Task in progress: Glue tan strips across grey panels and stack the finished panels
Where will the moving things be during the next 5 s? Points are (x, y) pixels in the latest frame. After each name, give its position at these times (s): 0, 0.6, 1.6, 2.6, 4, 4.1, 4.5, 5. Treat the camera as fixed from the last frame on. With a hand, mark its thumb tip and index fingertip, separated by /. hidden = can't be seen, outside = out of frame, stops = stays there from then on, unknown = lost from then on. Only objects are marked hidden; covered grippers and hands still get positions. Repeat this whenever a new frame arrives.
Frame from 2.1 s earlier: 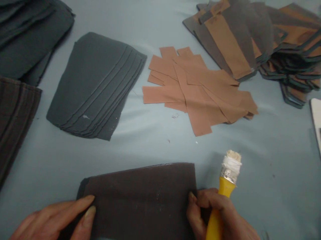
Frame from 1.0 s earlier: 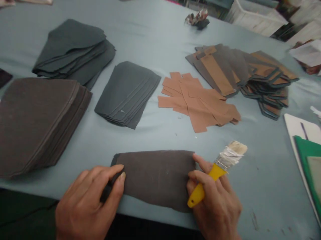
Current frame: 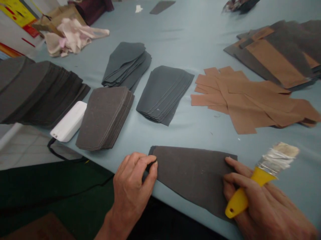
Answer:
yellow-handled glue brush: (261, 179) (259, 179) (256, 178) (216, 166) (250, 185) (236, 181) (228, 177) (227, 179)
left hand: (152, 161)/(155, 160) (150, 161)/(153, 156) (197, 175)/(199, 154) (182, 171)/(197, 152) (215, 204)/(205, 156) (214, 201)/(205, 156) (205, 190)/(200, 155) (185, 181)/(177, 149)
right hand: (227, 183)/(227, 177) (230, 178)/(226, 178) (229, 177)/(226, 178) (196, 174)/(195, 170) (209, 206)/(220, 187) (199, 203)/(209, 183) (196, 195)/(202, 179) (198, 194)/(203, 179)

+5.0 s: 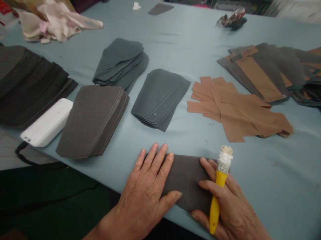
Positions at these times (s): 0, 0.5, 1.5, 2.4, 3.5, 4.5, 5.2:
yellow-handled glue brush: (220, 187) (217, 186) (208, 165) (200, 161) (195, 157) (224, 177) (220, 191)
left hand: (180, 190)/(173, 156) (177, 188)/(173, 156) (175, 188)/(172, 155) (169, 181)/(171, 155) (154, 164)/(163, 153) (159, 186)/(149, 153) (199, 238)/(202, 212)
right hand: (192, 202)/(197, 187) (195, 199)/(197, 184) (190, 174)/(189, 161) (188, 171)/(187, 159) (181, 165)/(182, 159) (209, 179)/(205, 179) (218, 175)/(198, 184)

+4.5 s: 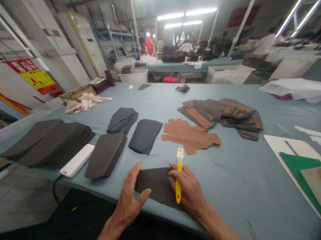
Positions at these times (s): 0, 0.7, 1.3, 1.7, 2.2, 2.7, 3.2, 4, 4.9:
yellow-handled glue brush: (179, 173) (170, 176) (159, 177) (159, 177) (159, 174) (156, 177) (155, 179) (211, 171) (214, 191)
left hand: (146, 187)/(140, 166) (170, 216)/(172, 200) (167, 212)/(167, 196) (165, 208)/(167, 195) (168, 212)/(167, 195) (168, 211)/(167, 194) (169, 216)/(168, 194) (165, 208)/(167, 198) (164, 211)/(167, 199)
right hand: (173, 177)/(169, 177) (166, 166)/(164, 178) (153, 170)/(156, 183) (152, 173)/(155, 186) (153, 168)/(155, 180) (148, 170)/(151, 184) (146, 174)/(149, 189) (207, 160)/(206, 170) (202, 179)/(203, 193)

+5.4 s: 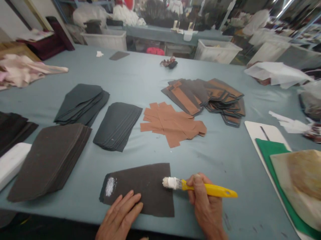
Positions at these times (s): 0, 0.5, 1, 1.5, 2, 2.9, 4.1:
yellow-handled glue brush: (198, 187) (199, 188) (199, 191) (216, 179) (210, 168) (220, 168) (213, 145)
left hand: (138, 229)/(142, 207) (133, 222)/(142, 205) (135, 221)/(142, 206) unknown
right hand: (196, 174)/(189, 187) (196, 175)/(189, 187) (191, 179)/(187, 193) (217, 169)/(206, 177) (201, 161)/(193, 162) (217, 163)/(208, 162) (206, 140)/(202, 138)

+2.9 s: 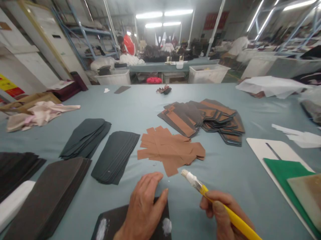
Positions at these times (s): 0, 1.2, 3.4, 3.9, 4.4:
yellow-handled glue brush: (218, 205) (211, 173) (208, 170) stops
tan strip: hidden hidden (173, 152) (172, 159) (172, 161)
left hand: (162, 189)/(164, 178) (187, 151)/(182, 145) (174, 145)/(173, 141) (181, 176)/(176, 162) (176, 162)/(173, 161)
right hand: (213, 199)/(205, 197) (202, 167)/(199, 165) (197, 167)/(196, 165) stops

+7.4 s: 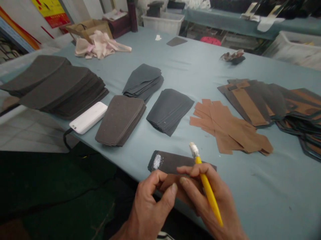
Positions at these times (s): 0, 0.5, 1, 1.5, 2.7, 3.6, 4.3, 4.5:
yellow-handled glue brush: (205, 181) (189, 182) (189, 181) (182, 167) (178, 160) stops
tan strip: (181, 188) (172, 183) (172, 183) (170, 173) (169, 169) stops
left hand: (174, 185)/(170, 193) (163, 181)/(163, 190) (157, 183)/(159, 186) (146, 173)/(150, 173) (147, 170)/(152, 169) (150, 169)/(155, 168) stops
right hand: (182, 177)/(191, 179) (173, 178)/(177, 185) (173, 175)/(177, 182) (168, 166)/(171, 170) (167, 162)/(169, 164) stops

